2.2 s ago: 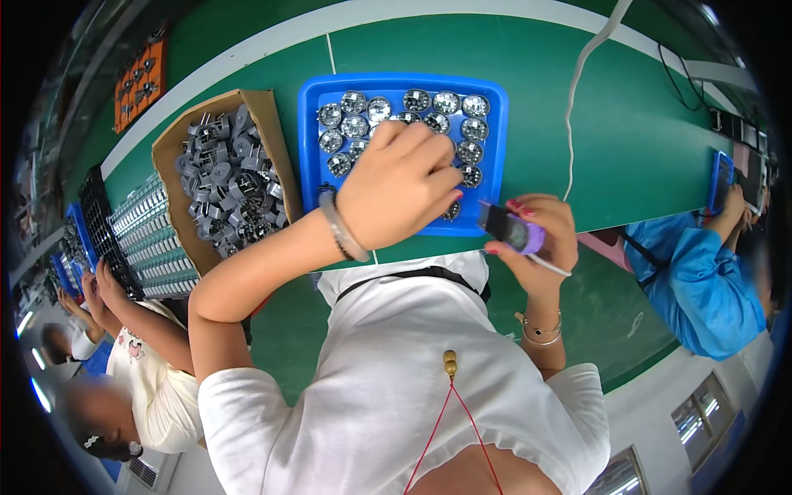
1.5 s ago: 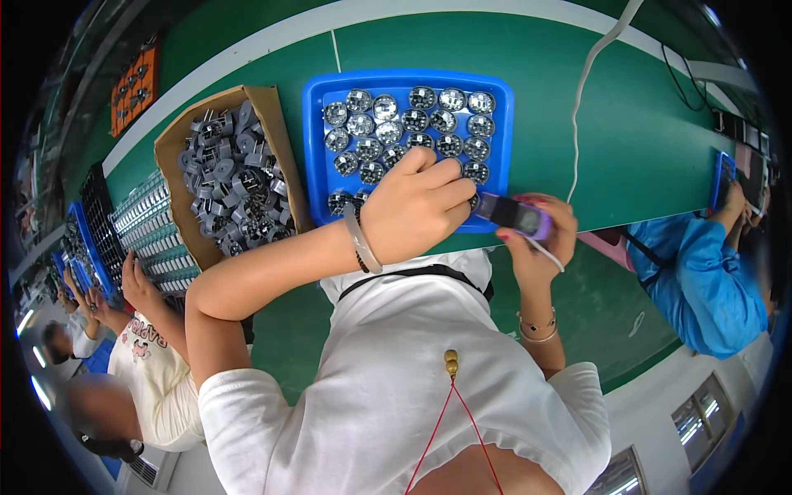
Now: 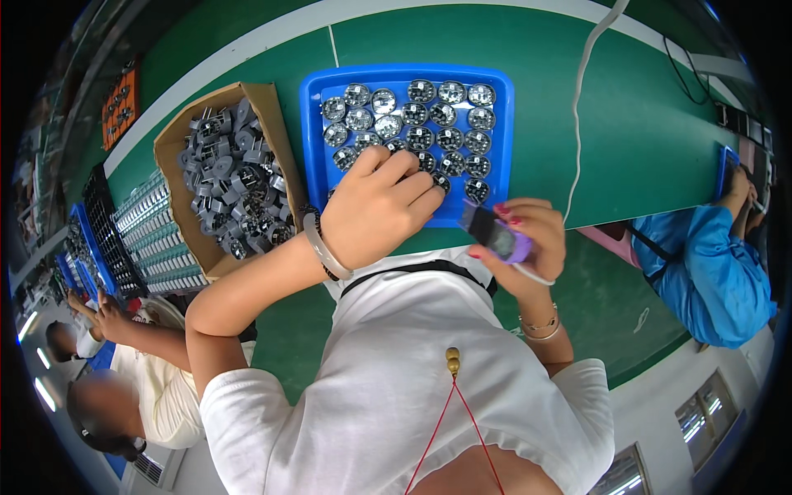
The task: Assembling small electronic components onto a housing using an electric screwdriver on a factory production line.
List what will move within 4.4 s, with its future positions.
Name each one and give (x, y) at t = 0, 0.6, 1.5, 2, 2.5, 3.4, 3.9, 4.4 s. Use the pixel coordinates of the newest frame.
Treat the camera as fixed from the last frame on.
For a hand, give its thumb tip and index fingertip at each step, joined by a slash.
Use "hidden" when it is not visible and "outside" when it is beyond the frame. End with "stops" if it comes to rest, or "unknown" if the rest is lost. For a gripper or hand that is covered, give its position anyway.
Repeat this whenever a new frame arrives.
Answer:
purple corded tester with black tape: (497, 235) (473, 224) (494, 227) (506, 229) (536, 215) (499, 197) (540, 186) (519, 172)
round silver circuit module: (438, 184) (451, 198) stops
left hand: (420, 217)/(430, 196) (403, 219)/(410, 206) (427, 211)/(433, 202) (434, 224)/(435, 213) (455, 186)/(449, 172) (442, 199)/(447, 188) (442, 194)/(443, 183) (441, 157)/(439, 149)
right hand: (462, 251)/(512, 218) (446, 229)/(480, 209) unknown

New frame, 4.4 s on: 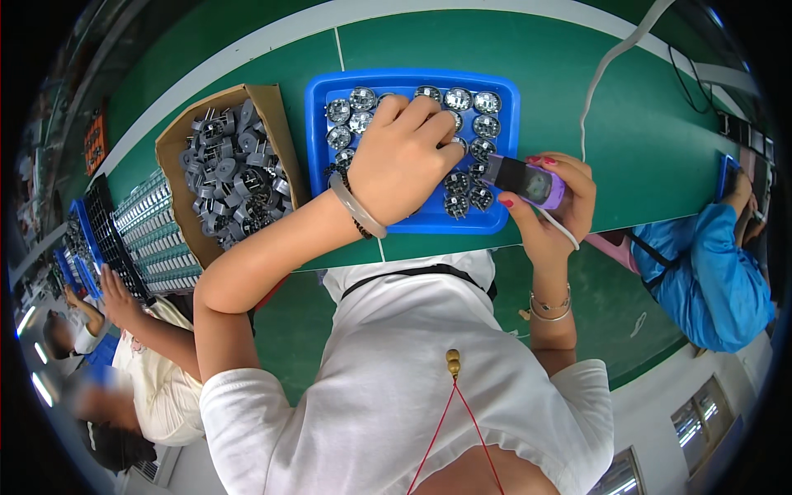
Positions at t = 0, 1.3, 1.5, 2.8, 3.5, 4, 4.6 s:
purple corded tester with black tape: (525, 182) (511, 160) (513, 163) (571, 169) (529, 149) (566, 164) (500, 127)
left hand: (446, 163)/(445, 156) (442, 146)/(443, 139) (454, 158)/(458, 151) (451, 149)/(449, 144) (457, 134)/(464, 124) (452, 117)/(449, 113) (430, 116)/(430, 108)
right hand: (490, 197)/(544, 160) (480, 173)/(520, 140) (480, 176)/(520, 143) (547, 180)/(605, 163) (499, 163)/(547, 131) (534, 172)/(601, 157) (468, 146)/(509, 108)

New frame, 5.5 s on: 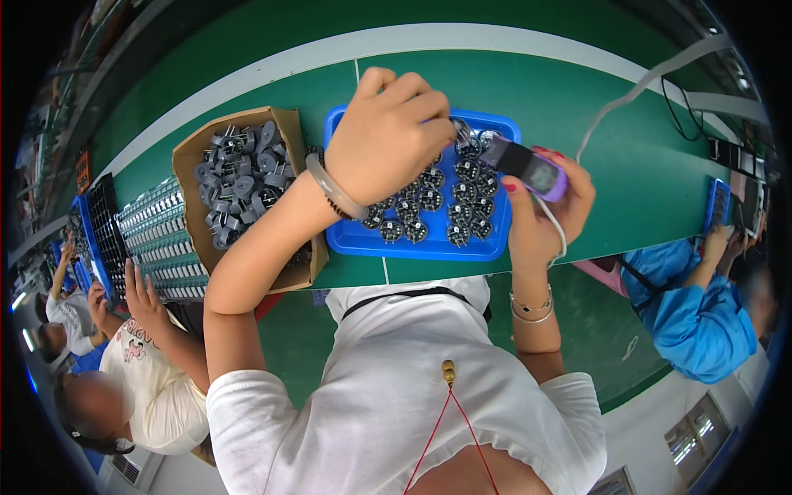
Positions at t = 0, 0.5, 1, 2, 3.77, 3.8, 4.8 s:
purple corded tester with black tape: (527, 170) (510, 187) (494, 192) (487, 211) (484, 263) (475, 267) (466, 258)
left hand: (441, 147)/(444, 139) (429, 163)/(423, 153) (443, 189)/(445, 182) (431, 203)/(437, 195) (433, 221)/(432, 209) (430, 222)/(430, 209) (419, 253)/(420, 247)
right hand: (495, 180)/(552, 155) (478, 200)/(529, 169) (463, 203)/(505, 173) (460, 223)/(497, 195) (451, 280)/(494, 251) (445, 279)/(483, 252) (436, 269)/(471, 246)

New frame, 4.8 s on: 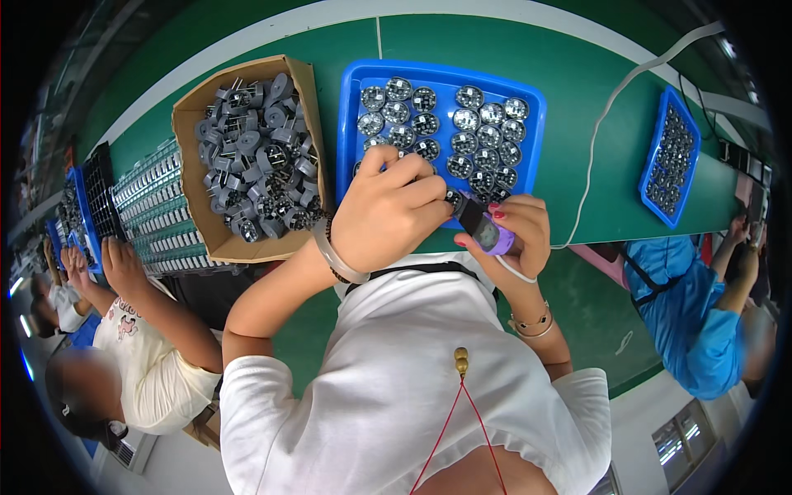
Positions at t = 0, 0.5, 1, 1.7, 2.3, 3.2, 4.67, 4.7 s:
purple corded tester with black tape: (485, 229) (488, 231) (530, 234) (479, 239) (541, 218) (483, 206) (496, 189) (496, 190)
round silver circuit module: hidden hidden hidden (444, 214) (425, 203) hidden hidden hidden
left hand: (435, 221)/(437, 214) (442, 224)/(451, 215) (443, 210)/(449, 196) (424, 238)/(427, 226) (413, 221)/(419, 213) (424, 207)/(435, 198) (441, 188)/(444, 181) (439, 187)/(443, 181)
right hand: (452, 239)/(493, 215) (457, 241)/(501, 218) (488, 251)/(557, 228) (447, 256)/(489, 223) (510, 237)/(572, 210) (451, 226)/(488, 191) (462, 206)/(501, 170) (462, 206)/(501, 169)

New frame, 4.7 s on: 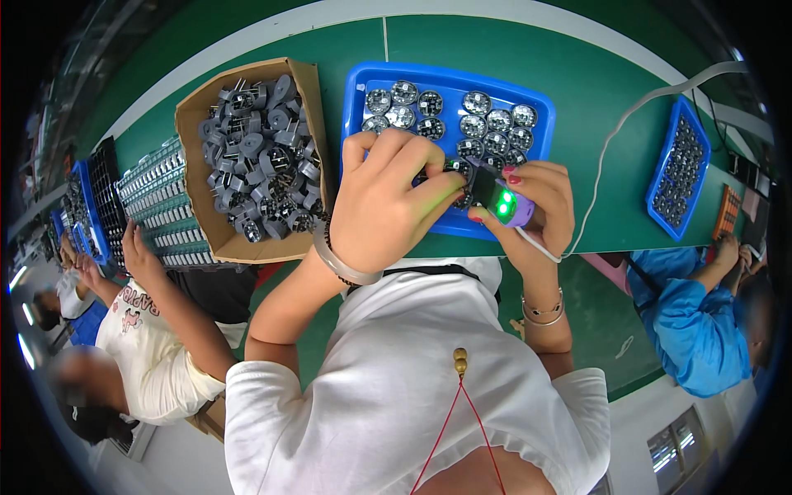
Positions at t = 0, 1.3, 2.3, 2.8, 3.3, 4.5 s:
purple corded tester with black tape: (501, 199) (509, 178) (506, 125) (558, 132) (500, 128) (482, 156)
left hand: (444, 194)/(448, 188) (435, 173)/(436, 168) (437, 127)/(437, 117) (429, 119)/(430, 113) (397, 102)/(400, 95) (390, 127)/(392, 122)
right hand: (466, 213)/(507, 179) (479, 197)/(523, 165) (483, 147)/(518, 102) (521, 147)/(587, 122) (470, 145)/(518, 103) (452, 170)/(492, 134)

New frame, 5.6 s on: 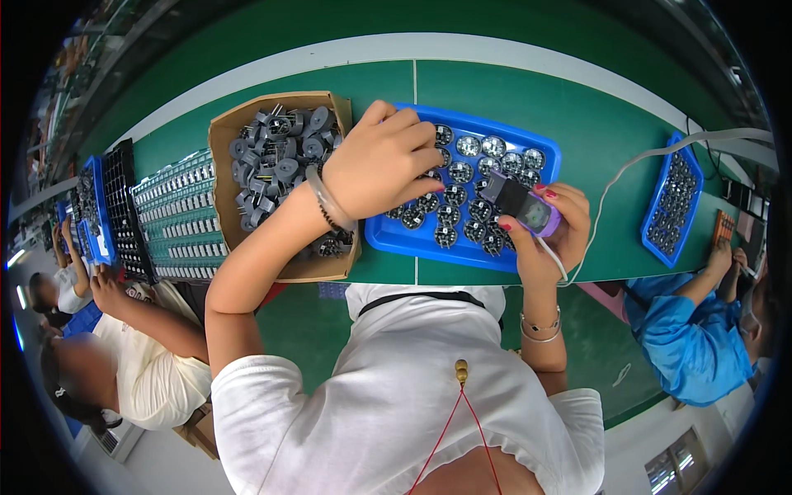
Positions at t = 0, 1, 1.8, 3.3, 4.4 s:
purple corded tester with black tape: (522, 205) (514, 218) (482, 237) (482, 244) (486, 237)
left hand: (432, 182)/(422, 173) (422, 192)/(422, 185) (428, 230)/(432, 223) (427, 198)/(427, 191) (403, 192)/(428, 178)
right hand: (490, 220)/(545, 194) (482, 231)/(535, 207) (456, 252)/(496, 225) (454, 258)/(499, 231) (458, 247)/(501, 221)

